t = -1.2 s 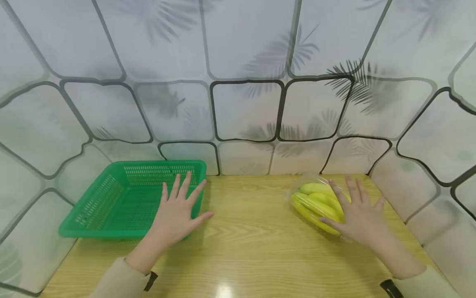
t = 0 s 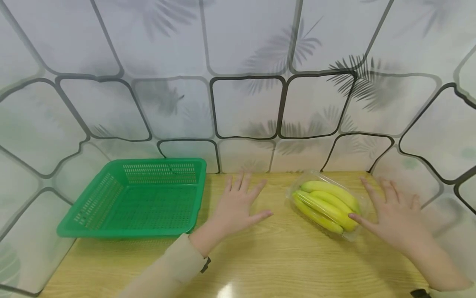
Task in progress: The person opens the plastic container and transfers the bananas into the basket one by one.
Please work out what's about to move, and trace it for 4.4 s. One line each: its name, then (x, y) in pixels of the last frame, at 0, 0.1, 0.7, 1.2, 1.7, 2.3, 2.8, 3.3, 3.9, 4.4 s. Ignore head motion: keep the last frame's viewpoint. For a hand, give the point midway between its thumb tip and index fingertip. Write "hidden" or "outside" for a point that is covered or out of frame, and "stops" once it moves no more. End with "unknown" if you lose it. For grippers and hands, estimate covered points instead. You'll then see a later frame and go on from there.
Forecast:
clear plastic container of bananas: (326, 204) (326, 204) (326, 204) (326, 204) (326, 204) (325, 204) (321, 204) (314, 204) (309, 204) (303, 204)
left hand: (269, 195) (272, 195) (290, 191) (298, 191) (300, 191) (301, 195) (295, 197) (287, 202) (282, 198) (274, 197)
right hand: (354, 193) (357, 193) (364, 199) (364, 208) (359, 213) (353, 212) (347, 211) (340, 210) (333, 209) (327, 207)

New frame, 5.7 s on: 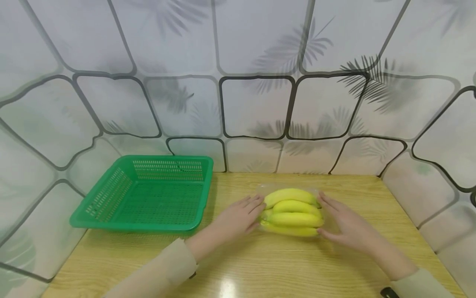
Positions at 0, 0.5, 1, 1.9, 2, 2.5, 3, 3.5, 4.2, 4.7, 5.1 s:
clear plastic container of bananas: (292, 211) (284, 215) (279, 218) (272, 225) stops
left hand: (263, 214) (256, 221) (250, 226) (241, 234) (240, 235) (238, 237) (231, 236) stops
right hand: (317, 213) (309, 215) (303, 219) (296, 227) (296, 228) (295, 227) (292, 228) (281, 229) (267, 232) (255, 234) (246, 240)

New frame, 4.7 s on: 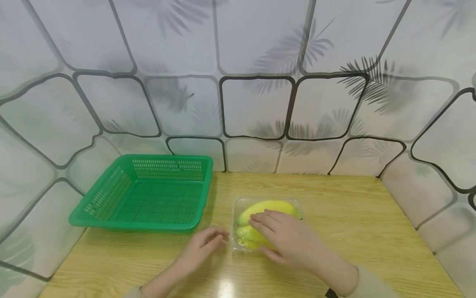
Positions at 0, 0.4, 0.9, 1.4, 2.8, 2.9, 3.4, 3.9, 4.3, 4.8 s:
left hand: (226, 235) (227, 237) (229, 240) (232, 245) stops
right hand: (255, 234) (246, 240) (240, 241) (237, 242) (232, 239) stops

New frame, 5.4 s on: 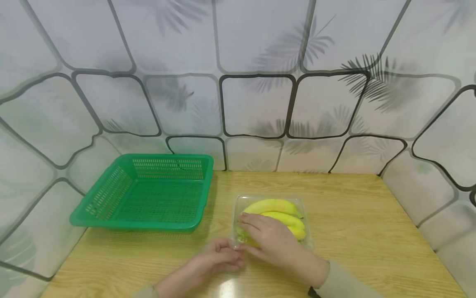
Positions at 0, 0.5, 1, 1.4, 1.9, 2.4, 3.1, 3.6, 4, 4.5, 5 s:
left hand: (241, 254) (251, 262) (265, 267) (277, 269) (286, 265) (292, 261) (298, 257) (303, 257) (305, 255) (308, 253) (308, 251)
right hand: (238, 236) (253, 236) (262, 236) (274, 230) (290, 228) (297, 230) (297, 232) (299, 233) (299, 235) (300, 235) (304, 236)

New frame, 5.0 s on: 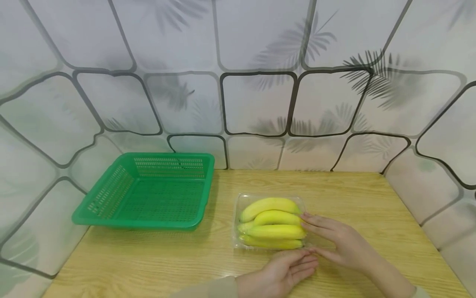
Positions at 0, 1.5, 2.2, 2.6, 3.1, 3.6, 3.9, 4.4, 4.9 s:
right hand: (305, 235) (306, 236) (305, 235) (306, 235) (306, 234) (305, 235) (305, 235) (306, 231) (308, 222)

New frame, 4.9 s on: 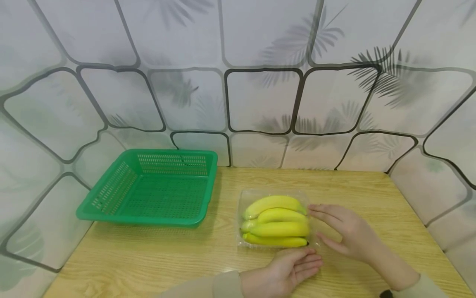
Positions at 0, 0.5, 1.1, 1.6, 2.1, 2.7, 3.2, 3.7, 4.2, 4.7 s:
right hand: (312, 222) (314, 205) (314, 184) (311, 167) (307, 156) (307, 159) (312, 167) (317, 174) (319, 183) (319, 193)

